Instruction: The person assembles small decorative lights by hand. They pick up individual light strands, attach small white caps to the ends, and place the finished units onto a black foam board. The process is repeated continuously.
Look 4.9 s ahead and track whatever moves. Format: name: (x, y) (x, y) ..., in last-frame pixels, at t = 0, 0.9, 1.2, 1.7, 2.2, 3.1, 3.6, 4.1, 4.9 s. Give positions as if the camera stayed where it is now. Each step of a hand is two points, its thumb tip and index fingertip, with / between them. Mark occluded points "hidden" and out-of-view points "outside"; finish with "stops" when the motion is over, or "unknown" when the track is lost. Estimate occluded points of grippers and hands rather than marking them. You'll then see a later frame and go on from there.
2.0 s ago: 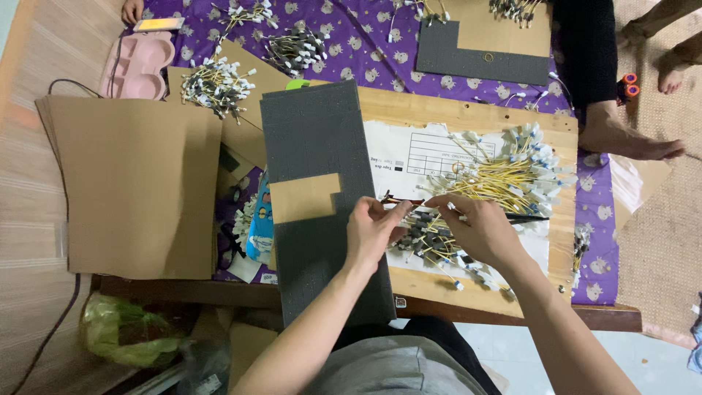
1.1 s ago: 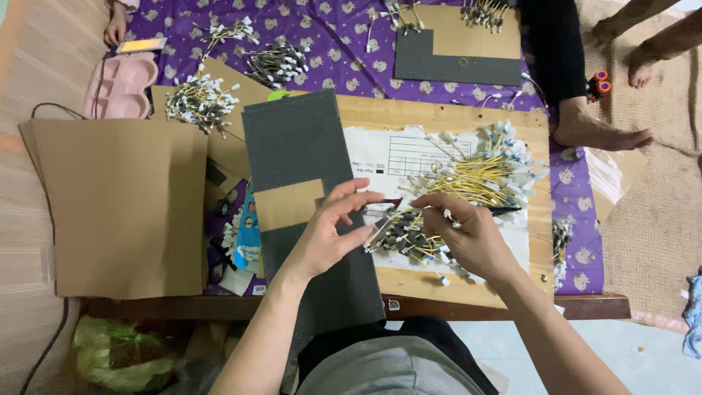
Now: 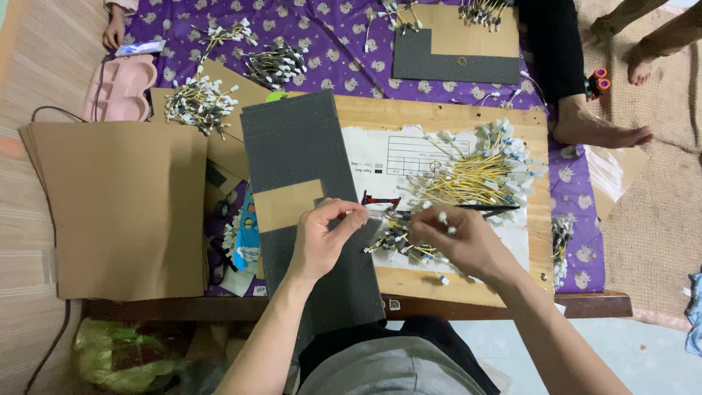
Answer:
yellow wire with white connectors: (404, 221) (399, 235) (402, 230) (398, 232) (402, 236) hidden hidden hidden hidden
yellow wire with white connectors: hidden hidden hidden hidden hidden (554, 210) (429, 230) (393, 199) (392, 200)
small gray foam piece: (373, 214) (392, 221) (395, 228) (389, 222) (395, 232) hidden hidden hidden hidden
left hand: (367, 217)/(368, 213) (357, 202)/(393, 221) (395, 239)/(399, 217) (379, 217)/(390, 200) (390, 249)/(381, 177) (426, 231)/(422, 218) (426, 225)/(428, 214) (367, 192)/(370, 195) (336, 218)/(323, 205)
right hand: (417, 226)/(415, 225) (410, 239)/(411, 243) (411, 232)/(412, 237) (407, 239)/(409, 242) (414, 235)/(417, 241) (520, 216)/(505, 199) (419, 245)/(415, 245) (400, 203)/(399, 199) (397, 208)/(400, 200)

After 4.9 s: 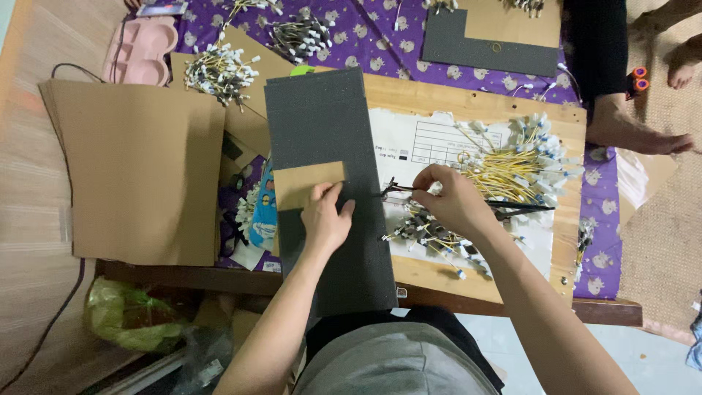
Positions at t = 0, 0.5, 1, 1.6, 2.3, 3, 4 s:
yellow wire with white connectors: (410, 190) (415, 192) (417, 195) (420, 195) (425, 197) (430, 210) hidden
small gray foam piece: hidden (374, 204) (406, 197) (410, 201) (414, 194) (425, 207) hidden
left hand: (349, 203)/(336, 188) (364, 203)/(358, 189) (403, 203)/(388, 204) (397, 196)/(388, 206) (409, 205)/(411, 175) (421, 223)/(423, 190) (392, 172)/(390, 173)
right hand: (415, 199)/(418, 189) (418, 200)/(421, 190) (422, 199)/(422, 191) (424, 196)/(426, 188) (432, 204)/(436, 201) (444, 220)/(437, 219) (428, 192)/(431, 190)

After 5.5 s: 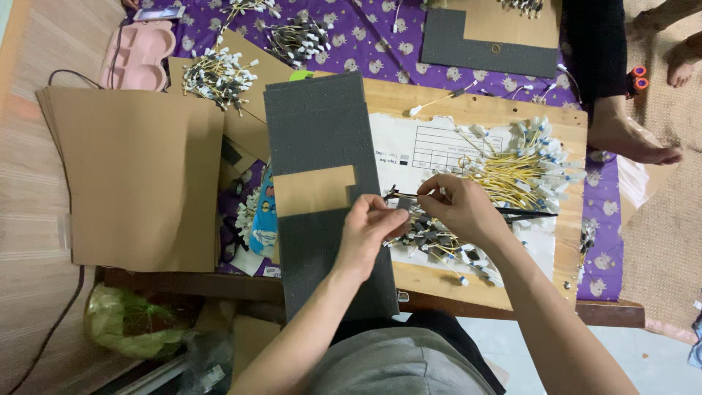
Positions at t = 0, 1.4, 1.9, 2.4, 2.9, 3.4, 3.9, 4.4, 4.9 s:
yellow wire with white connectors: (415, 195) (418, 205) (419, 207) (431, 213) hidden hidden hidden hidden hidden
small gray foam piece: hidden hidden hidden hidden hidden hidden hidden (347, 192) (388, 205)
left hand: (399, 211)/(386, 204) (400, 205)/(414, 194) (379, 190)/(395, 168) (420, 221)/(406, 159) (447, 222)/(453, 201) (377, 178)/(379, 176) (355, 202)/(345, 188) (355, 202)/(351, 192) (382, 212)/(373, 205)
right hand: (422, 202)/(423, 195) (428, 208)/(429, 205) (428, 214)/(430, 212) (432, 217)/(430, 218) (510, 205)/(508, 200) (410, 189)/(408, 181) (412, 197)/(412, 188) stops

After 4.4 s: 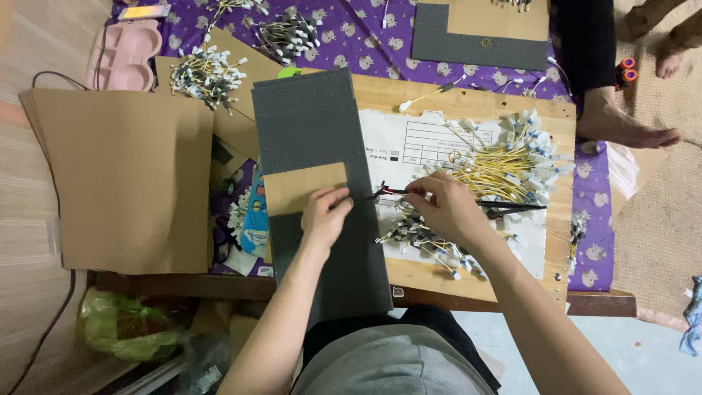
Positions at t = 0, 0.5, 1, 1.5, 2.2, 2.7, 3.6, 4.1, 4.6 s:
yellow wire with white connectors: (403, 192) (402, 192) (404, 195) (408, 196) (416, 208) (425, 217) hidden hidden hidden
small gray foam piece: (341, 194) (382, 207) (396, 200) (398, 202) (406, 208) (414, 217) hidden hidden hidden
left hand: (350, 204)/(346, 194) (377, 214)/(367, 207) (390, 209)/(380, 206) (386, 202)/(379, 210) (403, 217)/(406, 195) (399, 217)/(399, 184) (438, 227)/(439, 220) (357, 194)/(344, 182) (349, 166)/(357, 165)
right hand: (409, 200)/(409, 191) (412, 199)/(410, 191) (413, 200)/(409, 192) (411, 200)/(412, 191) (425, 215)/(426, 211) (429, 224)/(431, 220) (473, 212)/(471, 201) (490, 167)/(492, 168) (531, 129)/(531, 128)

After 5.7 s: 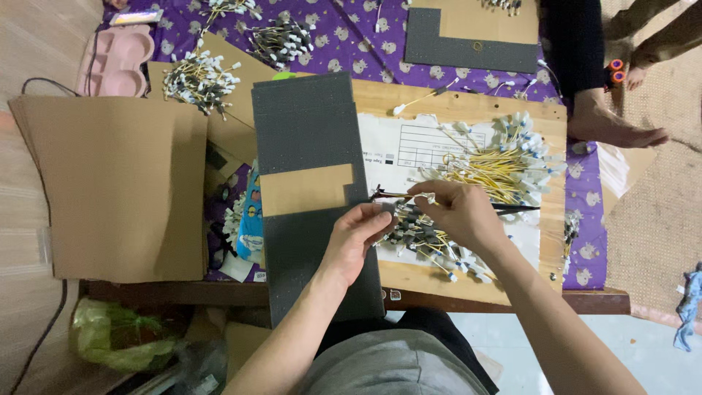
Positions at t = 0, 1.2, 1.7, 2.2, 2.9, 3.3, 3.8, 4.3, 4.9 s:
yellow wire with white connectors: (406, 195) (407, 198) (407, 199) (410, 202) (423, 213) (430, 221) hidden hidden hidden
yellow wire with white connectors: hidden hidden hidden hidden hidden hidden (524, 218) (387, 190) (394, 196)
small gray foam piece: (387, 211) (397, 201) (398, 205) (397, 187) (407, 209) (411, 220) hidden hidden hidden
left hand: (386, 217)/(386, 212) (395, 205)/(395, 205) (389, 201)/(392, 207) (355, 180)/(397, 194) (376, 192)/(396, 183) (413, 236)/(409, 188) (436, 224)/(441, 213) (368, 182)/(371, 183) (359, 216)/(344, 204)
right hand: (420, 206)/(416, 194) (421, 206)/(415, 194) (416, 206)/(416, 195) (419, 206)/(419, 198) (431, 225)/(432, 217) (433, 221)/(430, 219) (506, 211)/(502, 196) (396, 198)/(396, 182) (401, 200)/(402, 194)

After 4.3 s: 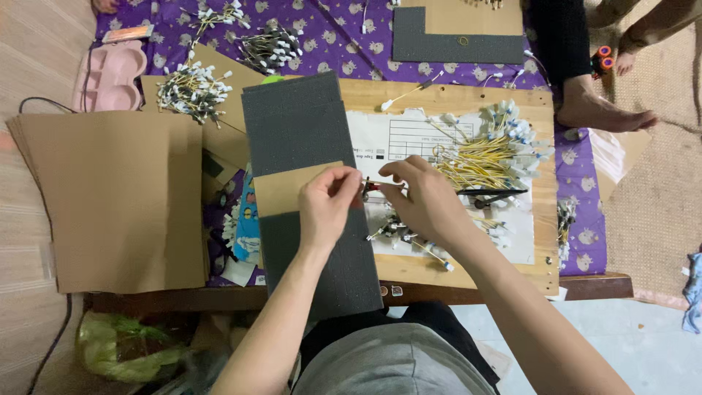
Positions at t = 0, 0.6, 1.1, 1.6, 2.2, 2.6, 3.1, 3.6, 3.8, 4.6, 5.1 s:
yellow wire with white connectors: (381, 183) (389, 190) (392, 189) (394, 191) (399, 191) (402, 198) (404, 202) (408, 206) (407, 206) (413, 221) hidden
small gray foam piece: hidden (344, 190) (355, 192) (389, 197) (391, 196) (392, 197) (396, 196) (397, 203) (395, 205) hidden hidden
left hand: (361, 176)/(365, 177) (357, 213)/(342, 201) (350, 204)/(348, 197) (385, 205)/(386, 201) (375, 201)/(385, 212) (364, 188)/(393, 189) (383, 193)/(390, 185) (381, 194)/(390, 177) (387, 197)/(391, 175) (407, 229)/(409, 192) (420, 226)/(422, 211)
right hand: (390, 191)/(389, 176) (395, 193)/(396, 187) (399, 197)/(399, 187) (401, 198)/(399, 188) (403, 191)/(403, 184) (409, 203)/(406, 194) (412, 209)/(412, 200) (414, 216)/(415, 208) (413, 217)/(414, 210) (422, 224)/(421, 232) (474, 164)/(473, 157)

